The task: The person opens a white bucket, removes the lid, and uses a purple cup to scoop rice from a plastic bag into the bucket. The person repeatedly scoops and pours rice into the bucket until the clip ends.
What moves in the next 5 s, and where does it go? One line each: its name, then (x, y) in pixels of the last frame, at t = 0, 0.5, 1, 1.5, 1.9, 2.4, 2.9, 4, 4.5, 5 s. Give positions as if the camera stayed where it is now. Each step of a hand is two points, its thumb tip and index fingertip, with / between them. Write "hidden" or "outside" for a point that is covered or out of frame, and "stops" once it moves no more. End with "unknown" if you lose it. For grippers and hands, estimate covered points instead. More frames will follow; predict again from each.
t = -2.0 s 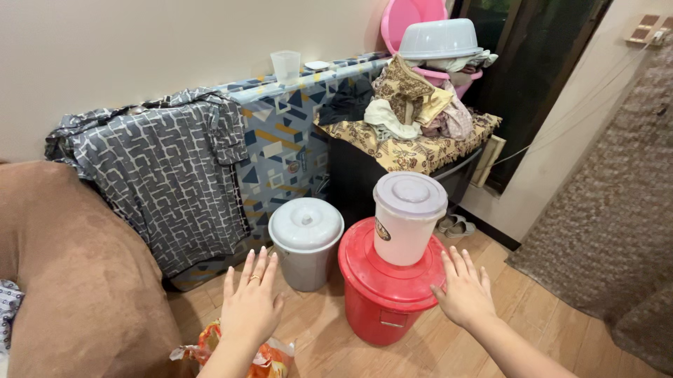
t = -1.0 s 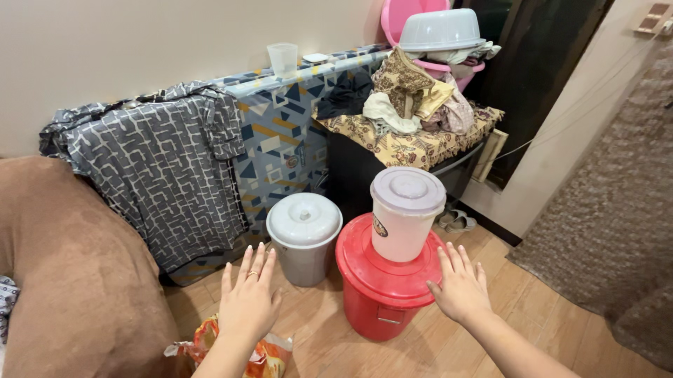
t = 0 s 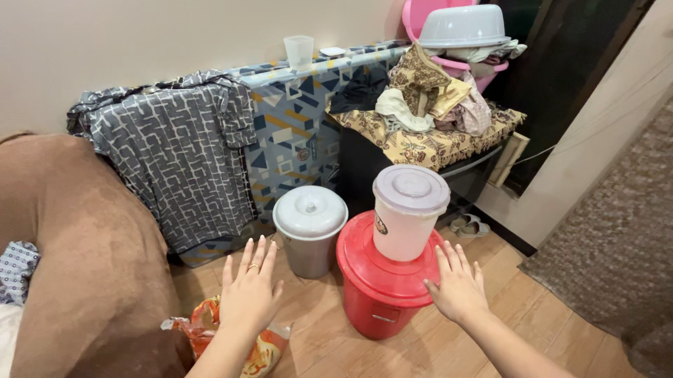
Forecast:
white-grey plastic bucket: (310, 253) (310, 253) (310, 253) (310, 253) (310, 253) (310, 253) (310, 253) (319, 247) (317, 242) (299, 232)
white-grey bucket lid with knob: (310, 210) (310, 210) (310, 210) (310, 210) (310, 210) (310, 210) (310, 210) (313, 218) (310, 215) (291, 203)
left hand: (279, 284)/(272, 242) (279, 286)/(271, 245) (270, 279)/(263, 242) (230, 239)/(224, 210) (219, 227)/(215, 203) (230, 211)/(225, 190) (260, 198)/(254, 184) (286, 211)/(271, 217) (271, 203)/(279, 211) (240, 191)/(245, 208)
right hand: (426, 282)/(440, 246) (421, 282)/(434, 247) (405, 275)/(416, 242) (344, 243)/(356, 214) (319, 237)/(330, 211) (318, 224)/(329, 205) (319, 215)/(329, 202) (336, 206)/(348, 218) (335, 200)/(343, 214) (322, 187)/(325, 198)

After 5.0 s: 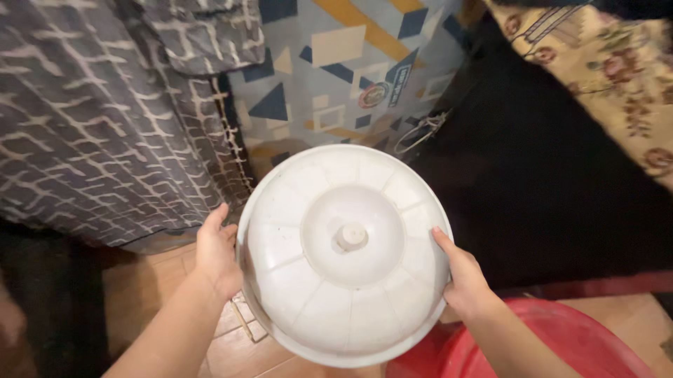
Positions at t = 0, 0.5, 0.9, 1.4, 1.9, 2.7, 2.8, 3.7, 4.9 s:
white-grey plastic bucket: (345, 273) (336, 294) outside outside outside outside outside outside outside
white-grey bucket lid with knob: (348, 248) (342, 270) outside hidden hidden outside outside outside outside
left hand: (223, 205)/(239, 228) (58, 185)/(161, 212) unknown
right hand: (435, 228)/(425, 240) (497, 266)/(477, 261) outside unknown

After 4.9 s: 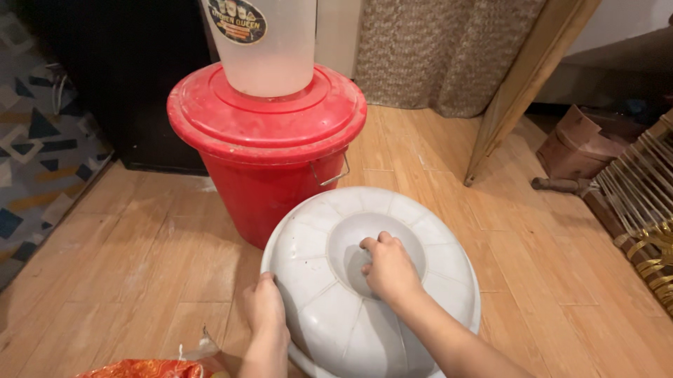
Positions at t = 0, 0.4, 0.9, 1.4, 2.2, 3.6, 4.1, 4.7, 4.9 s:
white-grey bucket lid with knob: (372, 275) (370, 276) (368, 276) (377, 279) (462, 258) outside outside outside outside
left hand: (269, 273)/(275, 282) (261, 282)/(269, 288) (267, 267)/(264, 281) (268, 268)/(269, 264) (351, 239)/(339, 222) outside outside outside outside
right hand: (368, 269)/(363, 245) (368, 267)/(361, 248) (309, 299)/(327, 258) (298, 372)/(301, 265) (388, 322)/(395, 229) outside outside outside outside

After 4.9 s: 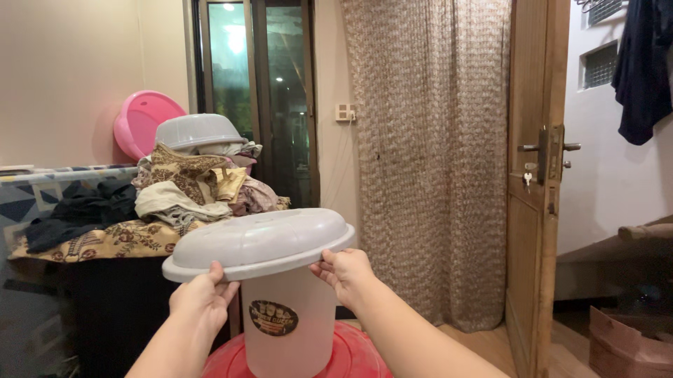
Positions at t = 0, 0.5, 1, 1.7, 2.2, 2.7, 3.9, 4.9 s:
white-grey bucket lid with knob: (260, 240) (250, 256) (252, 251) (282, 243) (279, 242) (283, 248) (268, 364) (268, 364)
left hand: (217, 263)/(211, 259) (221, 291)/(217, 288) (217, 295)/(191, 284) (245, 265)/(244, 265) (244, 271)/(243, 281) (274, 276)/(236, 267) outside unknown
right hand: (325, 247)/(322, 246) (323, 268)/(320, 271) (312, 278)/(308, 280) (345, 258)/(338, 264) (346, 262)/(339, 277) (359, 274)/(380, 272) outside outside

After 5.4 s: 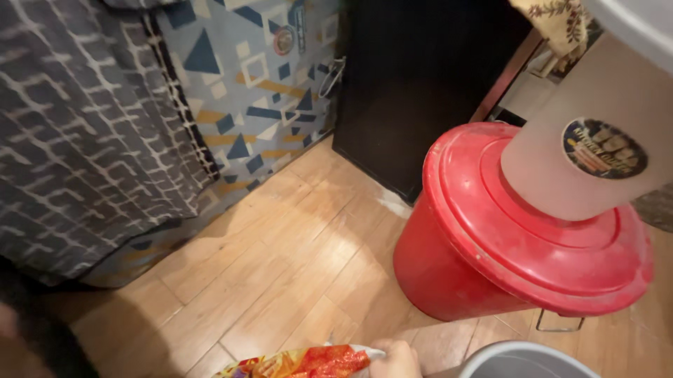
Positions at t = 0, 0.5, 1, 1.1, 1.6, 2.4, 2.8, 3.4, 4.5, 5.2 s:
orange printed plastic rice bag: (305, 364) (344, 323) (378, 316) (381, 324) (383, 367) (362, 347) (371, 360) (362, 357) (343, 331) (345, 338)
left hand: (231, 355)/(214, 332) (268, 301)/(265, 285) (337, 249)/(326, 243) (343, 252)/(325, 238) (332, 342)/(333, 350) (297, 320)/(300, 304) (286, 340)/(257, 342) (335, 324)/(265, 348) (287, 326)/(309, 311) (306, 329)/(277, 357)
right hand: (370, 355)/(371, 345) (425, 295)/(412, 295) (464, 275)/(455, 268) (464, 282)/(459, 272) (454, 370)/(447, 371) (455, 350)/(439, 331) (478, 354)/(488, 340) (422, 354)/(425, 358) (409, 341)/(391, 328) (391, 352)/(411, 359)

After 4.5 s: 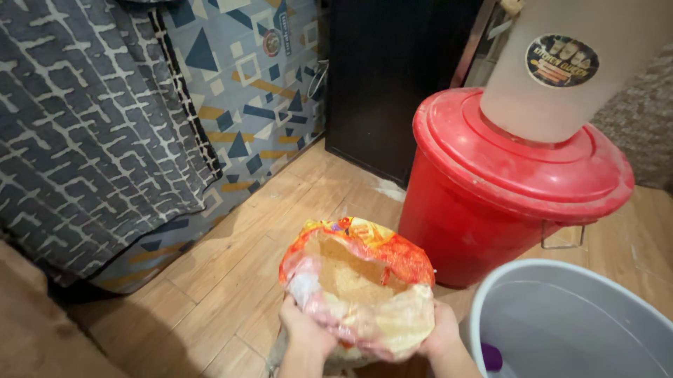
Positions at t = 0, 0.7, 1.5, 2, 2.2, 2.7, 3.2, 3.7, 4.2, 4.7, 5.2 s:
orange printed plastic rice bag: (355, 292) (357, 294) (353, 290) (351, 293) (351, 296) (346, 284) (357, 262) (346, 264) (345, 271) (349, 267) (341, 272)
left hand: (298, 287)/(319, 271) (318, 285)/(292, 321) (317, 294)/(321, 294) (326, 290)/(341, 272) (323, 282)/(342, 270) (304, 287)/(284, 276) (316, 249)/(316, 209) (305, 253)/(313, 238) (293, 267)/(304, 262) (328, 242)/(307, 232) (301, 238)/(298, 238)
right hand: (422, 298)/(403, 289) (405, 302)/(427, 309) (413, 307)/(394, 296) (408, 308)/(378, 308) (403, 310)/(374, 311) (391, 277)/(393, 259) (387, 231)/(378, 236) (375, 219)/(380, 216) (373, 236)/(376, 238) (372, 234)/(373, 235) (343, 223)/(344, 231)

